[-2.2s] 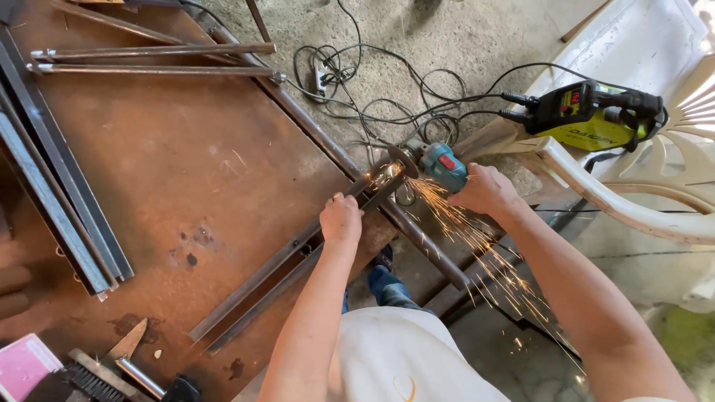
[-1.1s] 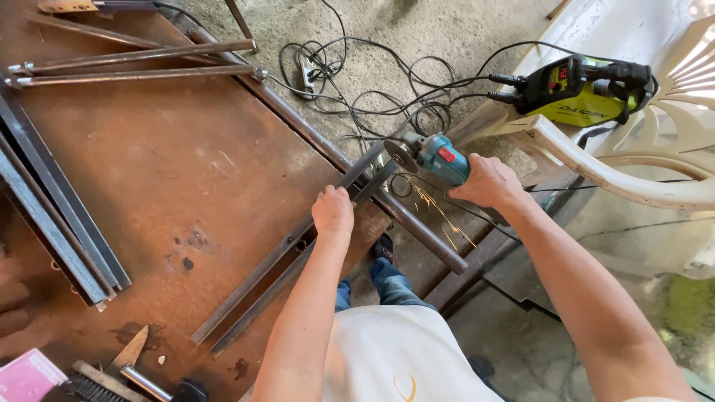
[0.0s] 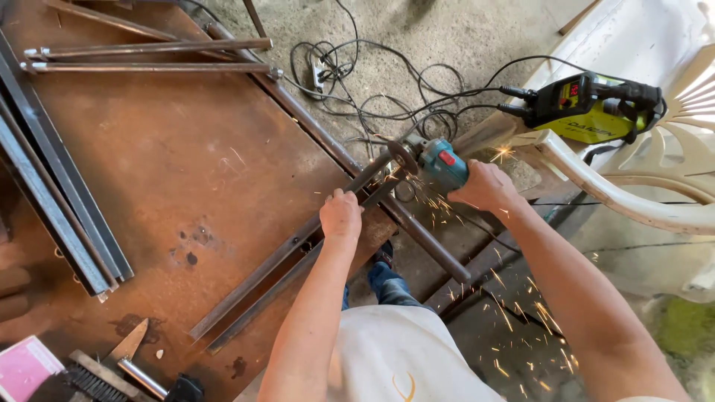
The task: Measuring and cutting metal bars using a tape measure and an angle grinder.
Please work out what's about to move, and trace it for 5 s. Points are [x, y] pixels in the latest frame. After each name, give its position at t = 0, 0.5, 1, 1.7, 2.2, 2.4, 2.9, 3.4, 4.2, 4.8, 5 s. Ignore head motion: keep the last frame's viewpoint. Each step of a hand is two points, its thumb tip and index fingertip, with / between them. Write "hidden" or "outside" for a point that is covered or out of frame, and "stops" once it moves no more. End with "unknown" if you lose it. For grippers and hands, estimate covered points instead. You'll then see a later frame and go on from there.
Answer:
teal angle grinder: [445, 165] [503, 188] [527, 170] [457, 180] [453, 177] [453, 176] [452, 172] stops
joined pair of steel angle bars: [299, 249] [307, 245] [307, 245] [312, 235] [310, 237] stops
left hand: [361, 208]/[351, 203] [515, 275]/[503, 252] [480, 224]/[461, 218] [386, 179]/[380, 175] stops
right hand: [449, 196]/[468, 179] [489, 204]/[492, 195] [529, 191]/[507, 178] [454, 201]/[470, 189] [449, 199]/[467, 187] [448, 198]/[466, 186] [447, 194]/[466, 183] [444, 190]/[464, 179] [441, 194]/[461, 183] stops

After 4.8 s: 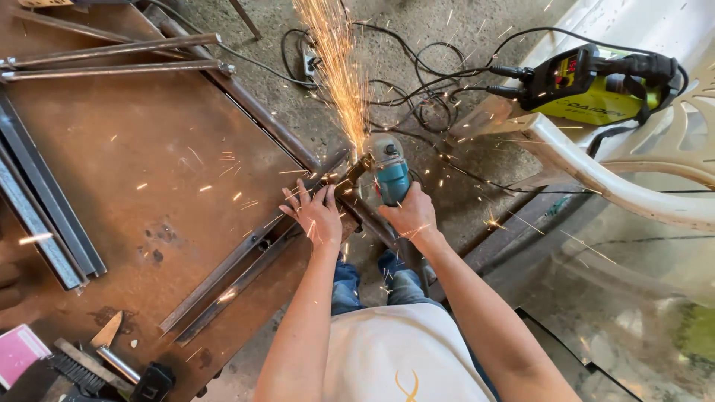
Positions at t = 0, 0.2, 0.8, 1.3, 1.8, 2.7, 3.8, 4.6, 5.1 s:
teal angle grinder: [393, 183] [393, 184] [392, 181] [402, 174] [400, 154] [476, 179] [388, 140] stops
left hand: [331, 190]/[329, 188] [332, 190]/[330, 186] [332, 188]/[331, 186] [331, 187]/[328, 184] [335, 193]/[310, 184] [337, 193]/[313, 184] [333, 196]/[307, 184] stops
right hand: [385, 209]/[409, 197] [384, 207]/[408, 195] [385, 204]/[408, 191] [393, 202]/[416, 190] [399, 176]/[421, 156] [468, 197]/[473, 189] [396, 166]/[409, 140] [390, 170]/[404, 143] [391, 171]/[403, 145]

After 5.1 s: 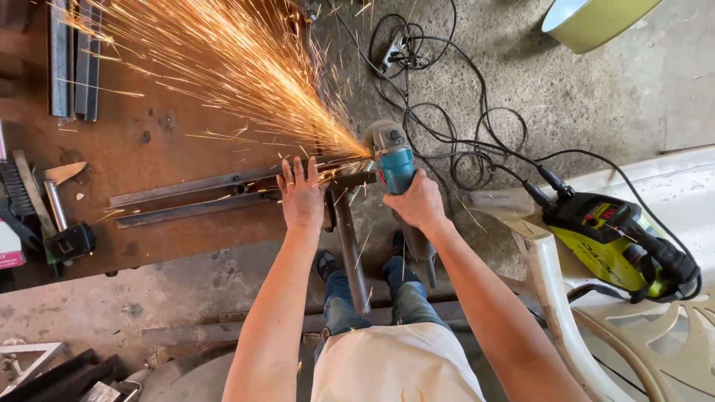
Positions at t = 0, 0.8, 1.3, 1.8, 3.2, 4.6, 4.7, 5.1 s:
teal angle grinder: [398, 170] [396, 172] [400, 181] [458, 199] [464, 312] [416, 246] [415, 253] [455, 260]
joined pair of steel angle bars: [245, 189] [245, 188] [245, 190] [226, 195] [88, 166] [204, 213] [204, 213] [220, 215]
left hand: [327, 183]/[311, 157] [327, 184]/[312, 158] [328, 184]/[312, 157] [272, 199]/[258, 198] [106, 133]/[71, 124] [395, 325]/[385, 282] [384, 336]/[386, 288] [281, 192]/[286, 185]
right hand: [387, 198]/[414, 181] [386, 199]/[413, 184] [391, 205]/[418, 190] [439, 218]/[451, 215] [440, 314]/[457, 306] [382, 265]/[404, 246] [384, 272]/[404, 251] [432, 289]/[467, 277]

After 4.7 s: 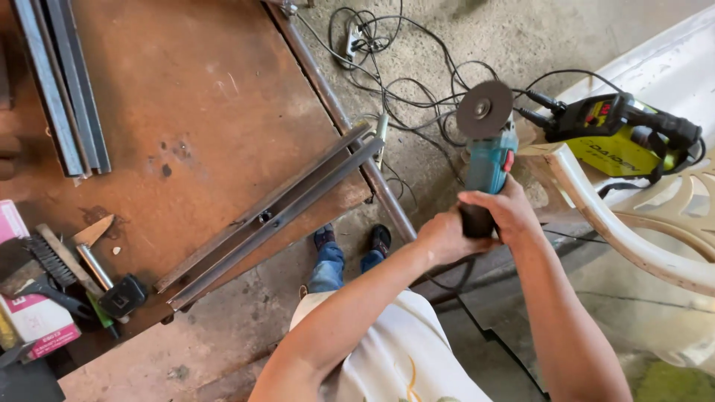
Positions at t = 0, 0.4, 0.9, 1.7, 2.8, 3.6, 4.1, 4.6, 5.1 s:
teal angle grinder: [488, 168] [511, 175] [457, 153] [432, 133] [427, 122] stops
left hand: [496, 248]/[471, 214] [326, 180]/[326, 173] [335, 167]/[325, 158] stops
right hand: [467, 196]/[473, 175] [502, 208]/[526, 187] [450, 183]/[478, 165] [424, 159]/[455, 144] [423, 152]/[451, 133] stops

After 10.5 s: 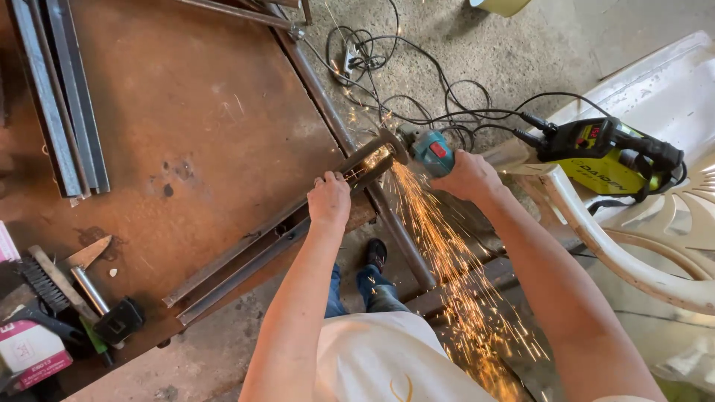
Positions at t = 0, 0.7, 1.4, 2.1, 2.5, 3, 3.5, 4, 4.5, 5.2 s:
teal angle grinder: [435, 154] [433, 152] [434, 154] [434, 152] [434, 151] [434, 151] [433, 150] [432, 150] [434, 157] [494, 176]
left hand: [337, 188]/[334, 181] [339, 190]/[334, 181] [338, 188]/[334, 181] [341, 189]/[336, 180] [342, 190]/[337, 181] [343, 192]/[338, 181] [343, 193]/[337, 182] [343, 192]/[338, 183] [345, 193]/[340, 183] [503, 260]/[493, 249]
right hand: [432, 185]/[459, 167] [431, 184]/[457, 166] [432, 186]/[456, 168] [432, 184]/[458, 166] [432, 183]/[457, 166] [433, 181]/[457, 165] [433, 182]/[457, 164] [431, 181]/[453, 168] [432, 186]/[457, 170] [479, 191]/[481, 190]

